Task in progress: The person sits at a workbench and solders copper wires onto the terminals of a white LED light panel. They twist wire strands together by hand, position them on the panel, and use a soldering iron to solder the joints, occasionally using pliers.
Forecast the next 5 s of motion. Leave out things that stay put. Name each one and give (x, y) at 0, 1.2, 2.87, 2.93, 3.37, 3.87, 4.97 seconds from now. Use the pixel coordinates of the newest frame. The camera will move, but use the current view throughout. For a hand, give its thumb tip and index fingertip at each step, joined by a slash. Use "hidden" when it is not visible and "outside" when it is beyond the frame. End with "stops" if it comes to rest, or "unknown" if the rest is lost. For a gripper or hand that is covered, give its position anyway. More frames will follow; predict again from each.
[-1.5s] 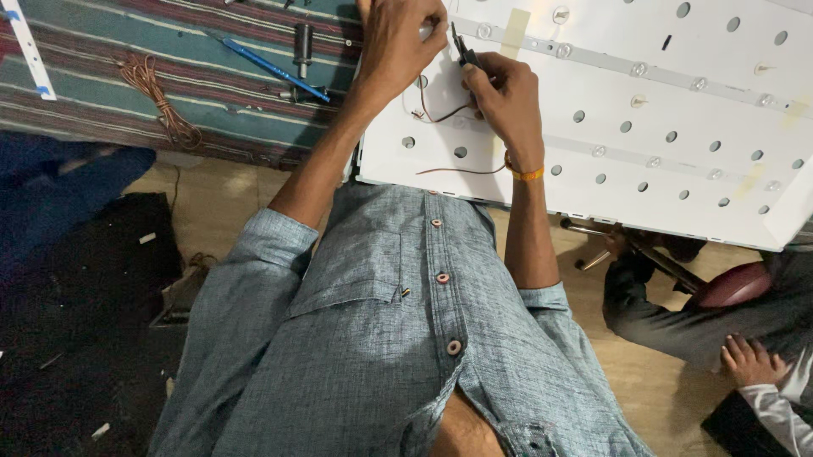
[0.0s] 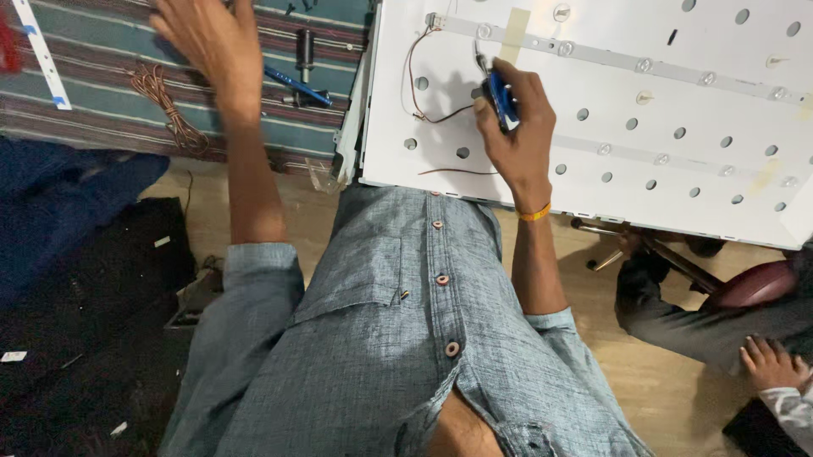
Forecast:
blue-handled cutting pliers: (497, 91) (326, 45) stops
thin red and black wire: (460, 110) (516, 93) (525, 92) (523, 92) (513, 97) (503, 102) hidden
left hand: outside (441, 33)/(437, 23) (446, 33)/(439, 25) (446, 32)/(440, 24) (450, 32)/(439, 27) (453, 34)/(443, 34) unknown
right hand: (475, 98)/(494, 61) (423, 140)/(423, 107) unknown

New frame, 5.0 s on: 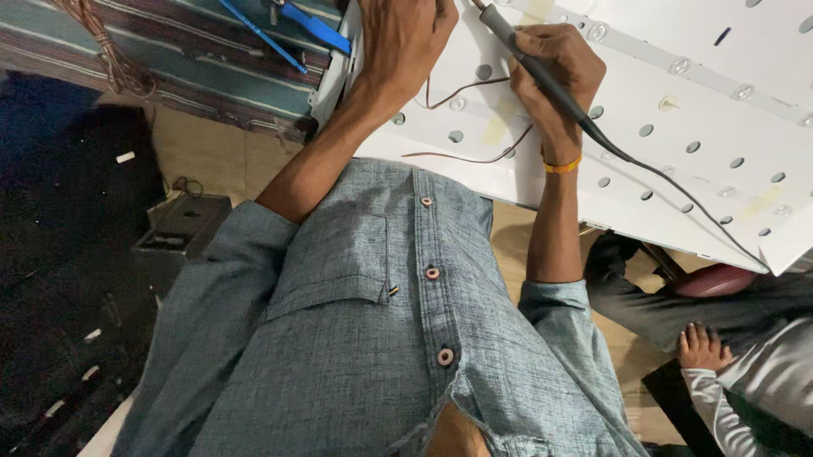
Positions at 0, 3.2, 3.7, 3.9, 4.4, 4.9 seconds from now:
grey corded soldering iron: (536, 70) (557, 60) (557, 58) (556, 59) (563, 37) outside
thin red and black wire: hidden hidden hidden hidden (500, 69) (469, 67)
right hand: (517, 53)/(525, 48) (536, 48)/(550, 39) (536, 47)/(552, 38) (535, 50)/(551, 40) (535, 13)/(538, 2) outside

